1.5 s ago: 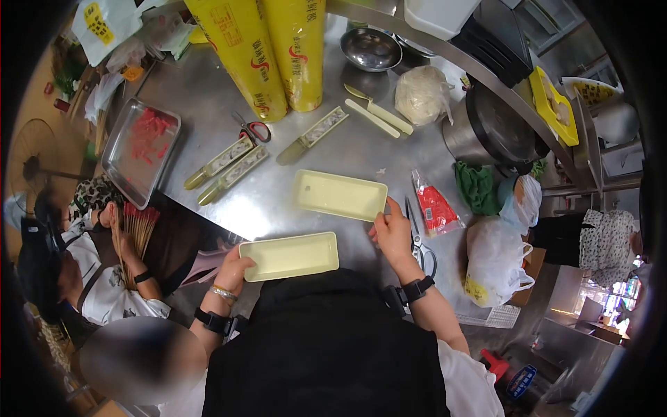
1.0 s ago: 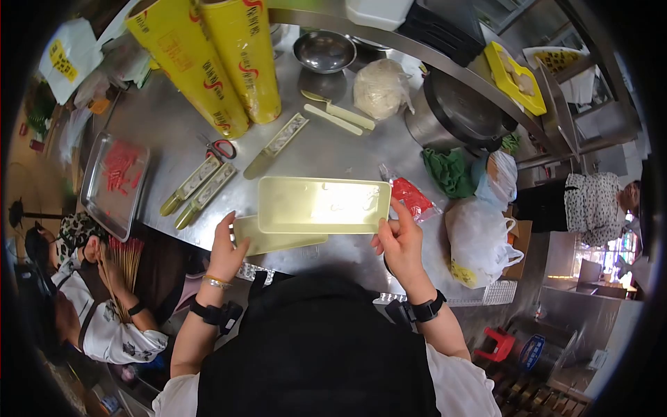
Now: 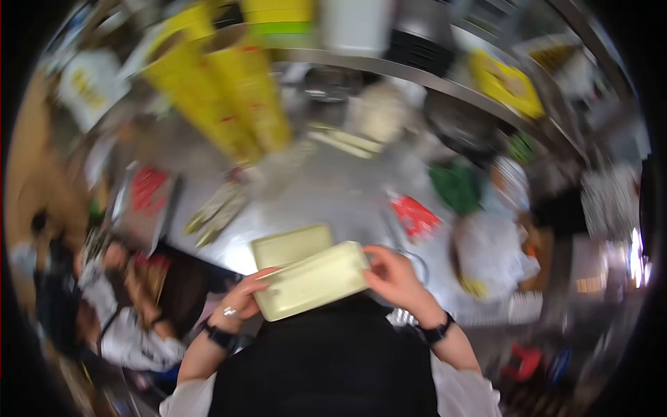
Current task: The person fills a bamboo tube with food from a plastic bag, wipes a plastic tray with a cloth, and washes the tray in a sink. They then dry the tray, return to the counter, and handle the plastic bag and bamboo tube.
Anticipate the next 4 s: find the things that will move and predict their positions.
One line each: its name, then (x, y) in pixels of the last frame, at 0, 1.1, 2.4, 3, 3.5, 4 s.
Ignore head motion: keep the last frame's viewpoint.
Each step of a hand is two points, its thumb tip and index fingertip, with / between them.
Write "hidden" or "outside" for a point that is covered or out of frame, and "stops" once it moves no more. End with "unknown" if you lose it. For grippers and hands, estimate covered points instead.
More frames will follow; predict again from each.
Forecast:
pale green plastic tray: (312, 279) outside outside outside outside outside
left hand: (269, 285)/(284, 269) outside outside stops
right hand: (366, 275)/(366, 245) (181, 414)/(181, 408) outside outside outside outside

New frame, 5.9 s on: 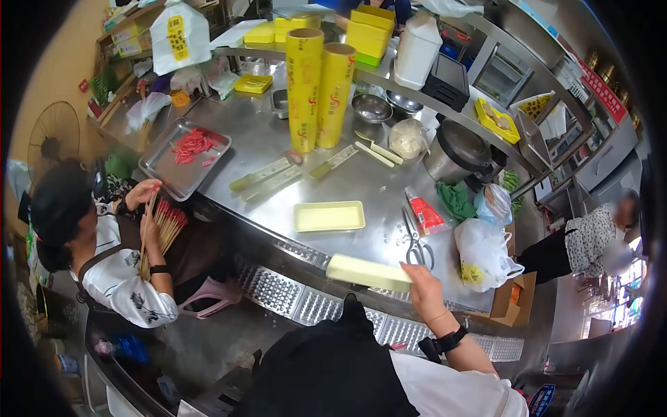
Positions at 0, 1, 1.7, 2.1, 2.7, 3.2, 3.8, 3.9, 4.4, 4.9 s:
pale green plastic tray: (370, 274) (441, 249) (363, 188) stops
pale green plastic tray: (329, 216) (329, 216) (340, 235) (361, 241) (366, 243) stops
bamboo-style tube with green handle: (381, 150) (381, 150) (381, 150) (381, 150) (381, 150) (382, 153) (426, 158) (428, 162) (415, 168) (415, 180)
left hand: (162, 416)/outside (337, 191)/(334, 176) (336, 247)/(362, 223) (359, 253)/(382, 230) (357, 160)/(359, 150) (368, 141)/(371, 140) (406, 167)/(401, 147) (407, 171)/(402, 152) (402, 189)/(389, 178) (394, 188)/(403, 206)
right hand: (415, 281)/(404, 265) (462, 276)/(458, 268) (387, 202)/(383, 196) (417, 217)/(434, 196) (418, 218)/(434, 197) (418, 219)/(434, 199) (417, 221)/(433, 202) (417, 222)/(432, 203) (419, 217)/(435, 201) (395, 202)/(397, 181)

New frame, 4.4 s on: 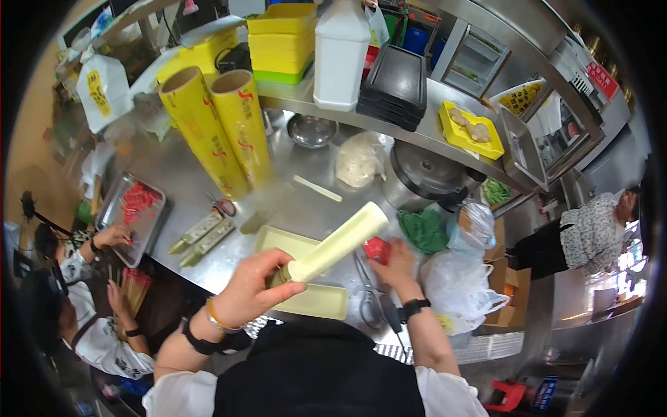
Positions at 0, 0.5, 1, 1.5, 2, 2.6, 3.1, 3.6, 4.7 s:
bamboo-style tube with green handle: (329, 247) (344, 247) (338, 278) (332, 292) (330, 285) (334, 289) (311, 273) (273, 265) (274, 285)
red and clear plastic food bag: (377, 249) (380, 254) (380, 254) (380, 254) (380, 254) (380, 254) (380, 254) (380, 254) (362, 259)
left hand: (303, 289)/(288, 273) (309, 269)/(324, 287) (311, 303)/(300, 287) (308, 315)/(300, 298) (301, 309)/(293, 292) (287, 310)/(284, 295) (282, 298)/(272, 286) (258, 299)/(242, 290) (263, 311)/(248, 301)
right hand: (374, 261)/(394, 239) (302, 298)/(306, 267) (396, 248)/(393, 225) (353, 287)/(369, 232) (352, 290)/(377, 230) (384, 279)/(414, 228) (474, 320)/(402, 273) (427, 268)/(420, 281) (367, 264)/(361, 256)

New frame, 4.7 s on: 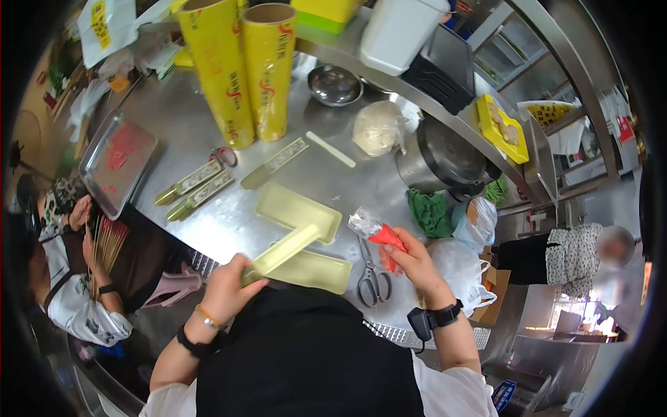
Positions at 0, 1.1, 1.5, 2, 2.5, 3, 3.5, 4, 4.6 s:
bamboo-style tube with green handle: (279, 253) (311, 279) (312, 277) (315, 282) (314, 284) (312, 278) (313, 279) (309, 282) (304, 280)
red and clear plastic food bag: (381, 237) (334, 278) (336, 276) (335, 282) (331, 282) (329, 279) (334, 280) (338, 282) (335, 276)
left hand: (264, 282)/(248, 270) (296, 296)/(284, 279) (295, 296)/(284, 279) (295, 299)/(285, 283) (294, 299)/(285, 282) (293, 297)/(282, 279) (292, 296)/(282, 280) (288, 300)/(279, 282) (285, 299)/(274, 281)
right hand: (389, 245)/(382, 235) (349, 277)/(343, 265) (340, 283)/(342, 270) (341, 285)/(340, 276) (332, 288)/(338, 279) (329, 283)/(340, 276) (334, 283)/(341, 277) (343, 284)/(340, 279) (338, 283)/(338, 272)

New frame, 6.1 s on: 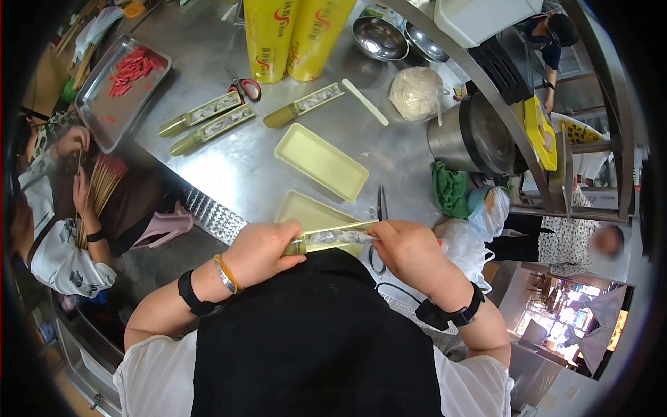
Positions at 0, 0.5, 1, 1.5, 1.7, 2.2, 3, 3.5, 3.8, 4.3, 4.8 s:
bamboo-style tube with green handle: (328, 238) (332, 241) (331, 238) (329, 239) (328, 239) (327, 240) (325, 244) (327, 240) (271, 206) (250, 163) (244, 157)
red and clear plastic food bag: (372, 238) (369, 240) (363, 238) (371, 235) (369, 235) (367, 236) (367, 236) (388, 228) (402, 234) (408, 223) (368, 206)
left hand: (302, 260)/(293, 239) (304, 260)/(296, 240) (303, 259)/(295, 237) (302, 258)/(294, 239) (303, 260)/(293, 239) (301, 263)/(291, 241) (300, 268)/(290, 246) (302, 266)/(289, 246) (255, 239)/(238, 224) (234, 187)/(222, 176) (306, 203)/(305, 182)
right hand: (374, 244)/(382, 237) (380, 245)/(376, 240) (362, 241)/(372, 236) (373, 241)/(383, 236) (370, 239)/(379, 235) (373, 239)/(380, 238) (367, 237)/(382, 238) (369, 239)/(389, 224) (380, 236)/(389, 215) (425, 190)/(413, 182) (403, 175)/(381, 163)

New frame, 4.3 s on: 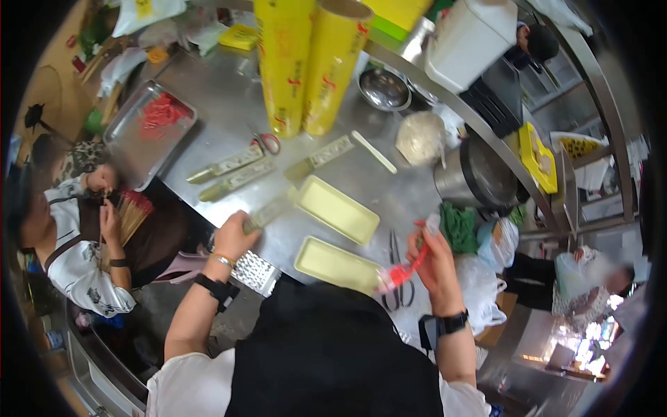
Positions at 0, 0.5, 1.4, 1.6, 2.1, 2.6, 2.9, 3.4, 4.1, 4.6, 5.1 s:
red and clear plastic food bag: (413, 261) (375, 247) (348, 246) (352, 248) (329, 265) (353, 260) (348, 264) (339, 243) (344, 250) (353, 261) (354, 269)
left hand: (257, 232)/(246, 222) (321, 246)/(320, 228) (329, 246)/(330, 252) (337, 261)/(336, 260) (312, 284)/(313, 275) (338, 280)/(333, 281) (336, 283)/(326, 284) (323, 267)/(321, 264) (347, 263)/(348, 264) (345, 277)/(339, 284) (348, 284)/(333, 292)
right hand: (426, 230)/(416, 223) (405, 217)/(386, 209) (358, 267)/(352, 245) (353, 272)/(349, 246) (329, 299)/(317, 275) (350, 272)/(341, 262) (356, 264)/(346, 260) (348, 270)/(337, 265) (348, 261)/(344, 261) (358, 255)/(344, 258) (365, 249)/(351, 251)

